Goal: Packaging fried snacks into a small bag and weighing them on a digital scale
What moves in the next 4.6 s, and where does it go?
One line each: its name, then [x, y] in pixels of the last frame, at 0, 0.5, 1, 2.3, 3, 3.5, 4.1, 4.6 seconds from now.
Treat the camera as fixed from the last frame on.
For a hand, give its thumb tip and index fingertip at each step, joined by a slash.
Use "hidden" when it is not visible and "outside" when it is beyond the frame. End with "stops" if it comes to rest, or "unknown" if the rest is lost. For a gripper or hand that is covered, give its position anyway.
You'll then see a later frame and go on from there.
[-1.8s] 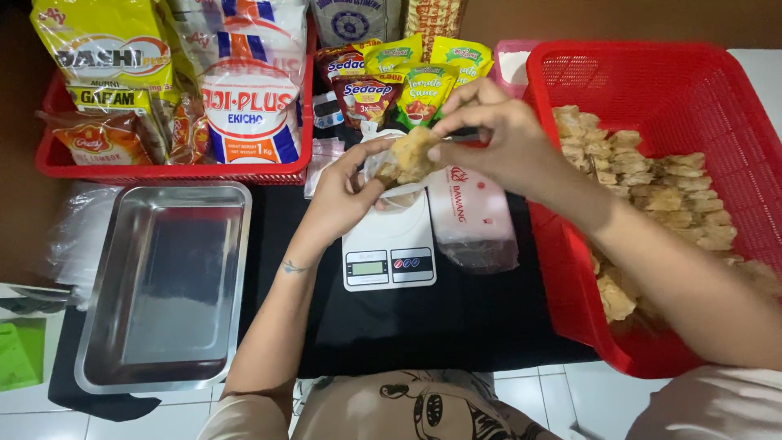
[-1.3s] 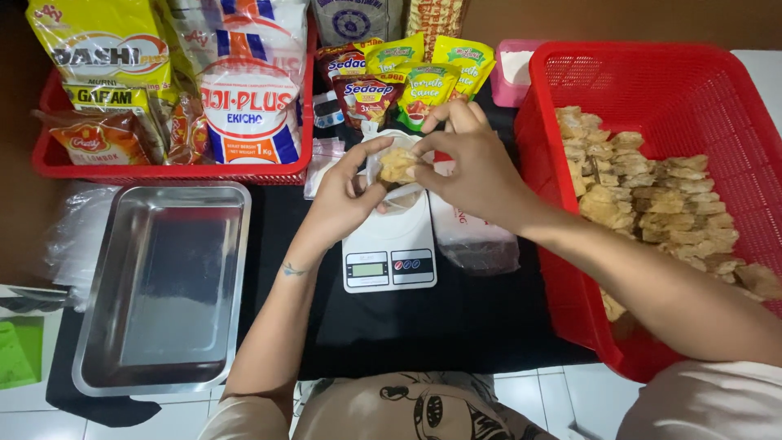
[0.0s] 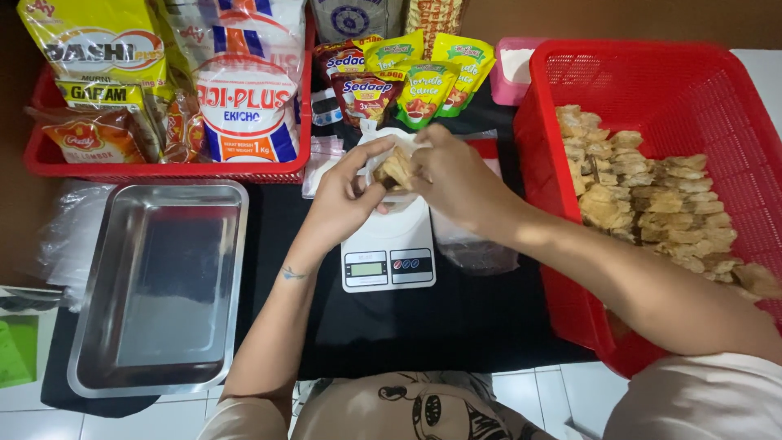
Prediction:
small clear plastic bag: [389, 178] [399, 178] [403, 169] [413, 173] [406, 173] stops
golden fried snack piece: [396, 167] [407, 170] [411, 163] stops
left hand: [372, 191]/[392, 144] [372, 181]/[397, 145] [378, 176]/[396, 147] stops
right hand: [411, 179]/[414, 176] [430, 166]/[419, 154] [597, 103]/[596, 84] [649, 205]/[680, 204] [645, 208]/[681, 204] [643, 204]/[663, 190] [617, 200]/[634, 166] [680, 197]/[693, 179]

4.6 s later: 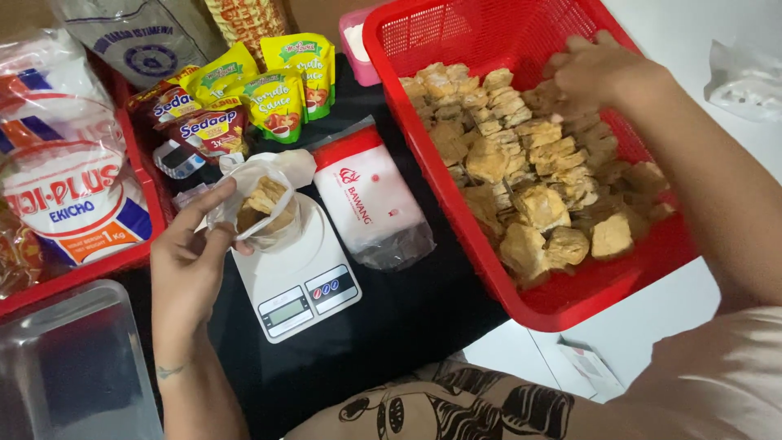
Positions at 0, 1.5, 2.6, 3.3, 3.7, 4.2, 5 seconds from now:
right hand: [554, 123]/[562, 101] [549, 131]/[551, 104] [562, 128]/[544, 106] [559, 131]/[548, 103] [559, 127]/[544, 102] [563, 124]/[548, 103] [566, 131]/[553, 109]

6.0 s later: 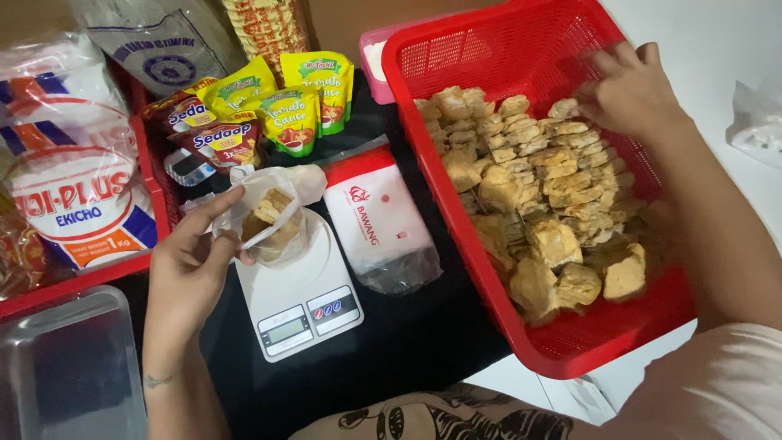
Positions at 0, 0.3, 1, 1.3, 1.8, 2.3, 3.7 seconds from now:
small clear plastic bag: [269, 219] [268, 220] [265, 220] [258, 222] [256, 227] [251, 236] [253, 229]
golden fried snack piece: [565, 110] [568, 90] [494, 76] [411, 82] [251, 151] [250, 195] [260, 218]
left hand: [232, 233]/[238, 191] [230, 237]/[241, 191] [234, 234]/[245, 187] [231, 228]/[241, 185] [228, 227]/[236, 184] [225, 227]/[223, 174] [218, 219]/[198, 199]
right hand: [579, 109]/[580, 90] [574, 99]/[590, 88] [513, 67]/[522, 70] [431, 75]/[440, 70] [268, 147]/[278, 137] [272, 193]/[269, 176] [282, 207]/[267, 200]

